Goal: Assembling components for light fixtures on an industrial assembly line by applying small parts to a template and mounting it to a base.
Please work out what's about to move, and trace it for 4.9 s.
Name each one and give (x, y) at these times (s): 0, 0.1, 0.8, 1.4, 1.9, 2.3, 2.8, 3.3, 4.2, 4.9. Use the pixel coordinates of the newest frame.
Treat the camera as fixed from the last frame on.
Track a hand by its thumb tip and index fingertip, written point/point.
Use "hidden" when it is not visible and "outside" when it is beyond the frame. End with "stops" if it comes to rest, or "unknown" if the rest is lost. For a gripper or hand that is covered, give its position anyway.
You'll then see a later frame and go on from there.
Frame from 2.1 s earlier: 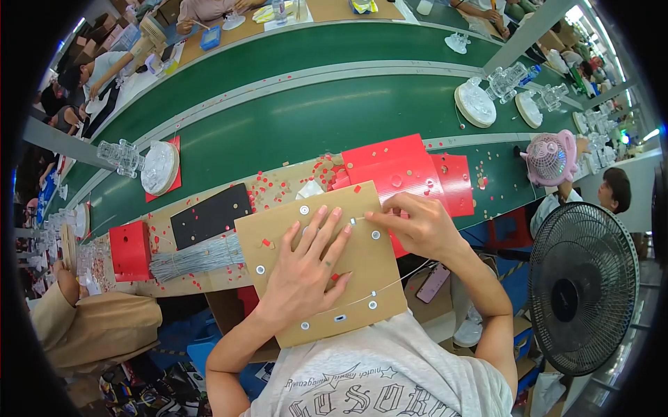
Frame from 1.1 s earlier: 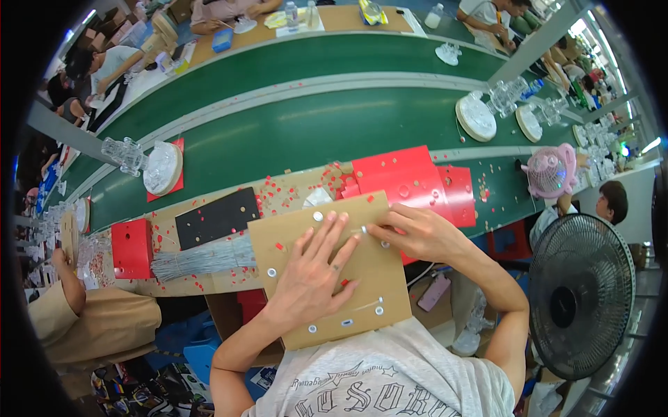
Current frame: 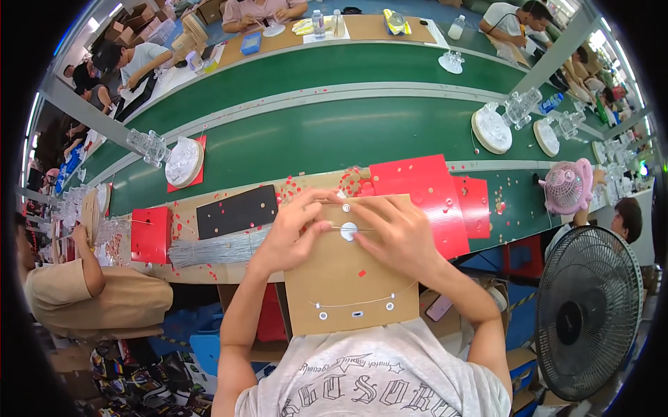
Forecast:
left hand: (328, 227)/(315, 228) (323, 222)/(312, 226) (306, 240)/(297, 193) (308, 240)/(297, 194) (307, 240)/(300, 197) (308, 242)/(301, 198) (307, 244)/(298, 200) (306, 245)/(299, 199) (306, 243)/(295, 199) (304, 242)/(294, 196)
right hand: (357, 225)/(362, 214) (346, 232)/(341, 224) (357, 241)/(330, 231) (365, 256)/(332, 228) (356, 257)/(327, 229) (351, 253)/(324, 230) (353, 255)/(328, 231) (353, 253)/(324, 233) (360, 257)/(329, 237) (355, 253)/(334, 235)

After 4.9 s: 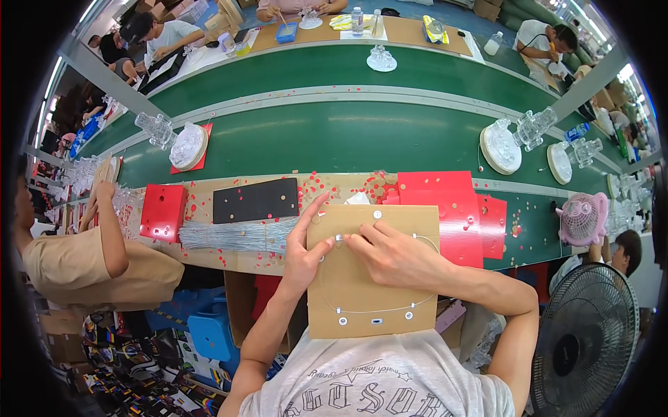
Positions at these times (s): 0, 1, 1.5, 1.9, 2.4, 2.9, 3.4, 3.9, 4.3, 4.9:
red and brown cardboard backing card: (373, 272) (372, 272) (371, 271) (371, 270) (369, 261) (370, 259) (374, 256) stops
left hand: (330, 242)/(325, 193) (330, 243)/(326, 195) (329, 244)/(319, 189) (329, 241)/(319, 190) (316, 235)/(308, 227) (316, 232)/(316, 222) (317, 226)/(315, 221) (317, 222)/(316, 225) (318, 214)/(320, 218) (319, 227)/(323, 228)
right hand: (381, 259)/(362, 238) (375, 258)/(356, 238) (381, 254)/(364, 235) (369, 252)/(353, 233) (416, 273)/(431, 255) (421, 274)/(432, 256) (417, 273)/(429, 255) (408, 286)/(420, 256) (411, 291)/(425, 266) (410, 276)/(425, 242)

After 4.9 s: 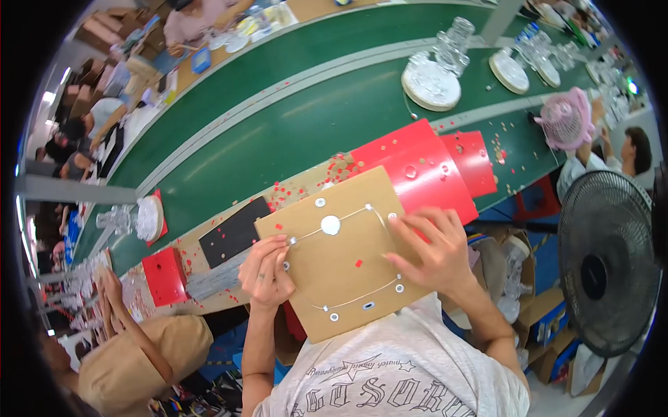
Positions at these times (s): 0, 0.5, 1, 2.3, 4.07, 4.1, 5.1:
red and brown cardboard backing card: (345, 253) (334, 242) (335, 281) (344, 275) (351, 275) (350, 275) (356, 272)
thin silver tie wire: (364, 296) (298, 269) (303, 299) (320, 298) (368, 320) (368, 320) (373, 316)
left hand: (279, 249)/(283, 248) (286, 254)/(261, 230) (305, 242)/(299, 241) (340, 242)/(338, 233) (336, 251)/(350, 225) (337, 250)/(350, 225) (329, 253)/(340, 226)
right hand: (390, 260)/(390, 222) (301, 207)/(301, 162) (337, 228)/(320, 215) (359, 231)/(354, 226) (361, 245)/(360, 225) (358, 243)/(356, 221) (359, 220)/(360, 214)

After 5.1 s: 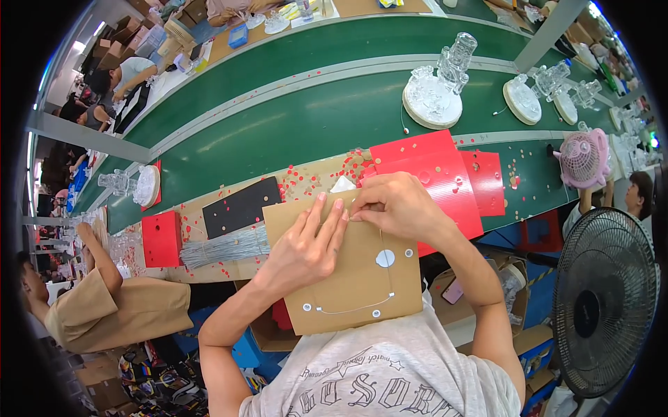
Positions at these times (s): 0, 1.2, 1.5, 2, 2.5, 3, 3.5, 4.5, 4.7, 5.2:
red and brown cardboard backing card: (347, 263) (344, 247) (324, 232) (277, 128) (297, 126) stops
thin silver tie wire: (356, 310) (308, 257) (284, 239) hidden hidden hidden hidden hidden hidden hidden
clear figure lamp with round white base: (438, 89) (438, 89) (438, 89) (438, 89) (438, 89) (436, 90) (329, 109) (334, 220) (347, 222) (351, 217)
left hand: (323, 239)/(339, 214) (294, 198)/(310, 185) (206, 198)/(208, 183) (238, 251)/(238, 246) (286, 222)/(289, 218) (278, 213)/(281, 208) (277, 185)/(319, 165) (272, 268)/(272, 235) (264, 244)/(275, 233) (264, 267)/(255, 255)
right hand: (358, 211)/(360, 205) (400, 215)/(397, 191) (338, 242)/(333, 211) (307, 119)/(307, 114) (255, 137)/(248, 134) (456, 52)/(472, 39) (471, 132)/(501, 57) (327, 301)/(310, 265) (344, 296)/(324, 264) (349, 294)/(313, 258)

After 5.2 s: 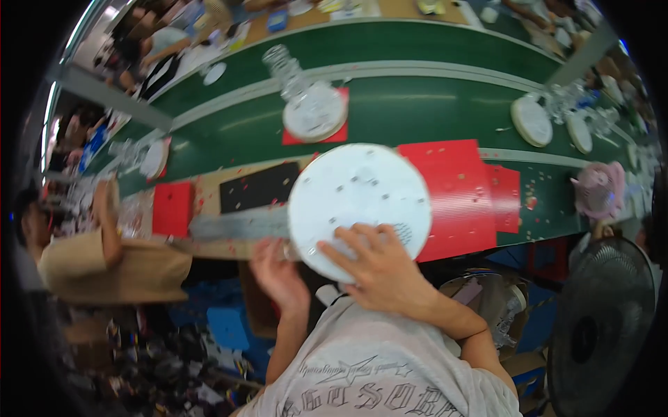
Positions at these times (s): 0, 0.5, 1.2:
clear figure lamp with round white base: (359, 212) (323, 207) (324, 204)
left hand: (268, 250)/(261, 238) (283, 245)/(289, 254) (279, 243)/(290, 266)
right hand: (350, 284)/(319, 243) (330, 280)/(314, 255) (468, 201)/(489, 187)

